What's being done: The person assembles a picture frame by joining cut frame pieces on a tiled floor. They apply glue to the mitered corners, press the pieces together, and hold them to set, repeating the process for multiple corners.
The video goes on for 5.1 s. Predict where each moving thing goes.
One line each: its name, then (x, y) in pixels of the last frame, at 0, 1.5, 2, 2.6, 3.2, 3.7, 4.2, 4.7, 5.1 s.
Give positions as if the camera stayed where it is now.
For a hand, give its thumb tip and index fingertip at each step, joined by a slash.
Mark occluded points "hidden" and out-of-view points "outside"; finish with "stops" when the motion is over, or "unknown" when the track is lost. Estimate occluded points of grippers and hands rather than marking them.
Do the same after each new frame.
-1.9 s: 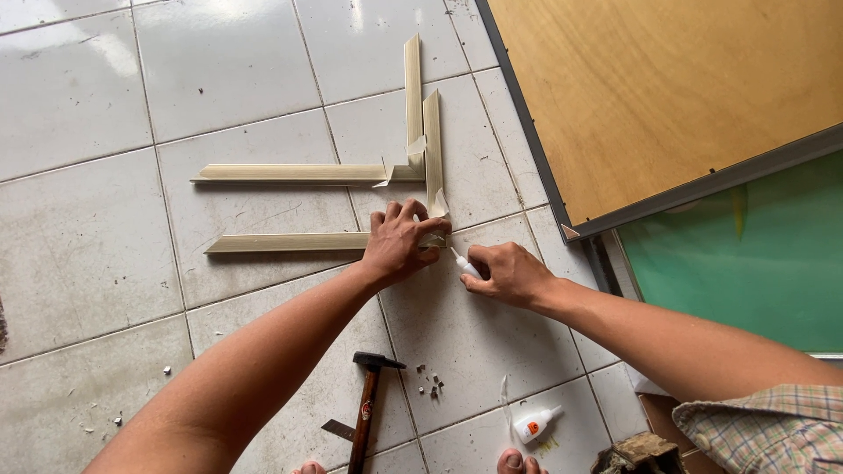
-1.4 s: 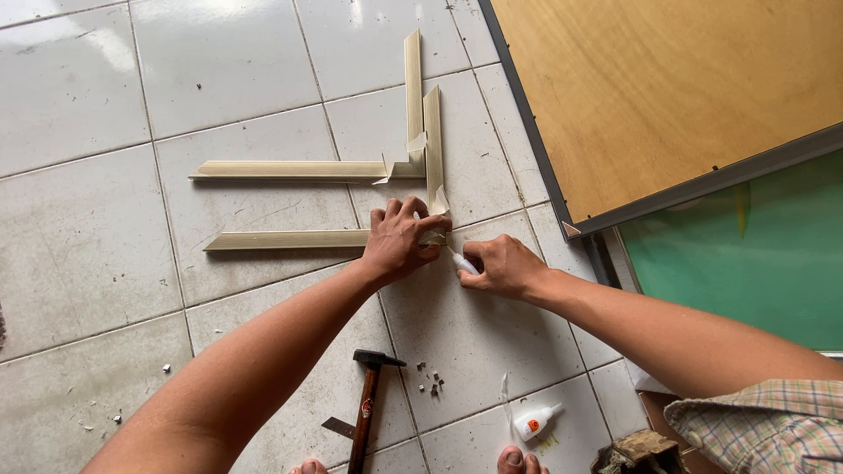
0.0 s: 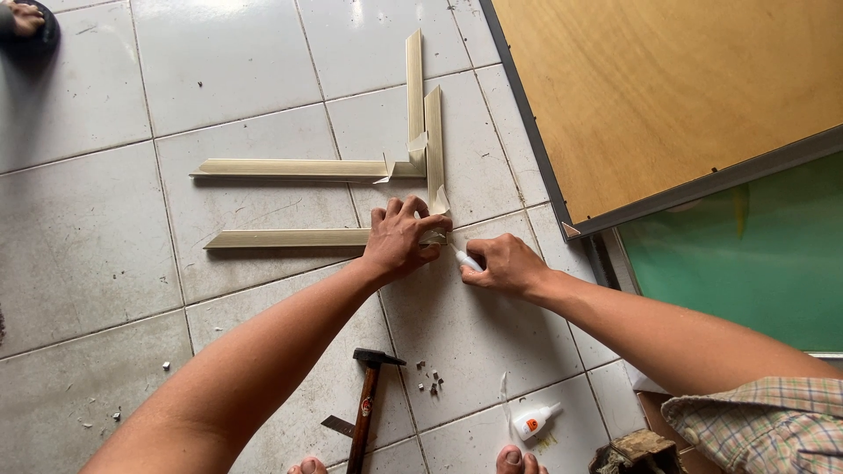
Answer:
L-shaped beige frame half with taped corner: (353, 237) (354, 229) (355, 229) (352, 237) (350, 236) (323, 234) (329, 217) (317, 212) (333, 220)
small white glue bottle: (469, 262) (483, 200) stops
left hand: (434, 248)/(445, 227) (433, 250)/(444, 228) (433, 249)/(445, 227) (430, 253)/(442, 231) (429, 252)/(443, 227) (396, 250)/(392, 229) (399, 243)/(403, 226) (392, 232)/(399, 212) (395, 219)/(376, 233)
right hand: (460, 271)/(481, 269) (450, 245)/(461, 239) (450, 248)/(461, 239) (452, 246)/(463, 242) (456, 238)/(464, 245) (458, 236)/(449, 247) (448, 232)/(446, 232) (434, 213)/(433, 230) (420, 221)/(430, 226)

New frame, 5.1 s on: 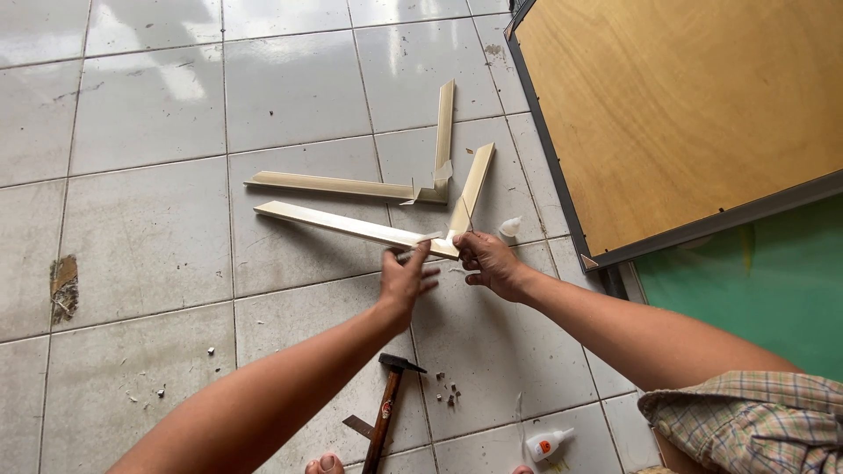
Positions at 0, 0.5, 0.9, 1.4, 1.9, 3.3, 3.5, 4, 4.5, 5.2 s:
L-shaped beige frame half with taped corner: (375, 233) (392, 164) (396, 147) (410, 154) (424, 152) (429, 152) (429, 152) (428, 153) (418, 150) (404, 152)
small white glue bottle: (510, 228) (510, 228) (510, 228) (510, 228) (481, 237) (467, 243) (468, 243) (468, 244) (479, 236) (477, 239)
left hand: (430, 236)/(409, 250) (433, 215)/(419, 191) (438, 256)/(442, 187) (441, 243)/(442, 209) (432, 250)/(442, 216) (428, 250)/(442, 218) (428, 252)/(443, 217) (429, 252)/(440, 220) (431, 255)/(436, 226) (434, 251)/(438, 217)
right hand: (452, 240)/(460, 245) (458, 236)/(449, 246) (445, 237)/(442, 229) (518, 253)/(532, 246) (471, 245)/(476, 240) (458, 251)/(451, 242) (457, 250)/(451, 241) (459, 249)/(452, 244) (475, 245)/(470, 233) (470, 246)/(462, 236)

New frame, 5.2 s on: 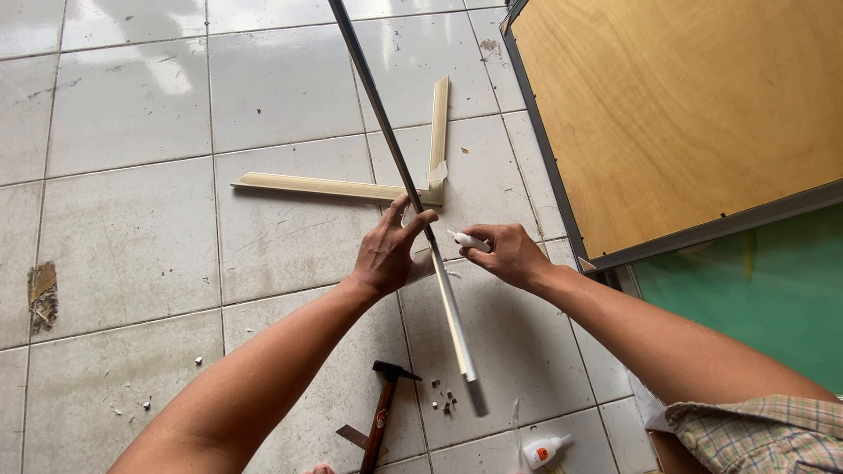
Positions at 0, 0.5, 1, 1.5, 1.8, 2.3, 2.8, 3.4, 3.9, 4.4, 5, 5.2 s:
L-shaped beige frame half with taped corner: (396, 154) (375, 173) (375, 174) (374, 173) (373, 173) (373, 170) (372, 171) (372, 171) (376, 165) (387, 160) (392, 146) (379, 162)
left hand: (428, 256)/(432, 221) (441, 270)/(431, 224) (440, 267)/(433, 223) (433, 259)/(431, 220) (438, 262)/(431, 218) (440, 261)/(433, 216) (440, 261)/(431, 215) (441, 263)/(431, 215) (431, 243)/(433, 212) (441, 251)/(421, 219) (413, 173)/(373, 155) (395, 181)/(396, 173)
right hand: (466, 251)/(457, 239) (464, 252)/(459, 241) (461, 258)/(457, 247) (460, 255)/(455, 248) (460, 253)/(455, 247) (460, 252)/(457, 244) (463, 251)/(458, 244) (465, 250)/(460, 242) (486, 243)/(478, 225) (517, 256)/(519, 242) (505, 167)/(491, 180) (496, 168)/(479, 181)

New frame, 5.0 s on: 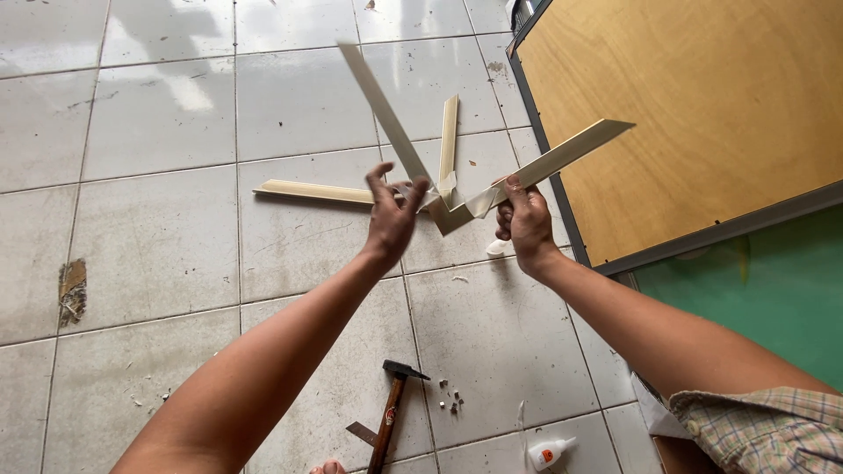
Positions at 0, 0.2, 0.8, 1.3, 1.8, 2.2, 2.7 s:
L-shaped beige frame half with taped corner: (407, 154) (394, 169) (397, 165) (392, 188) (357, 229) (329, 194) (402, 212)
L-shaped beige frame half with taped corner: (364, 196) (364, 196) (364, 196) (332, 221) (300, 201) (284, 188) (284, 188)
left hand: (427, 178)/(389, 163) (408, 187)/(408, 181) (406, 177)/(413, 176) (411, 220)/(392, 217) (402, 252)/(389, 221) (344, 181)/(353, 170) (409, 207)/(413, 176)
right hand: (511, 174)/(498, 187) (503, 175)/(487, 188) (488, 181)/(468, 188) (474, 183)/(457, 192) (431, 183)/(420, 198) (452, 182)/(413, 189) (432, 181)/(430, 189)

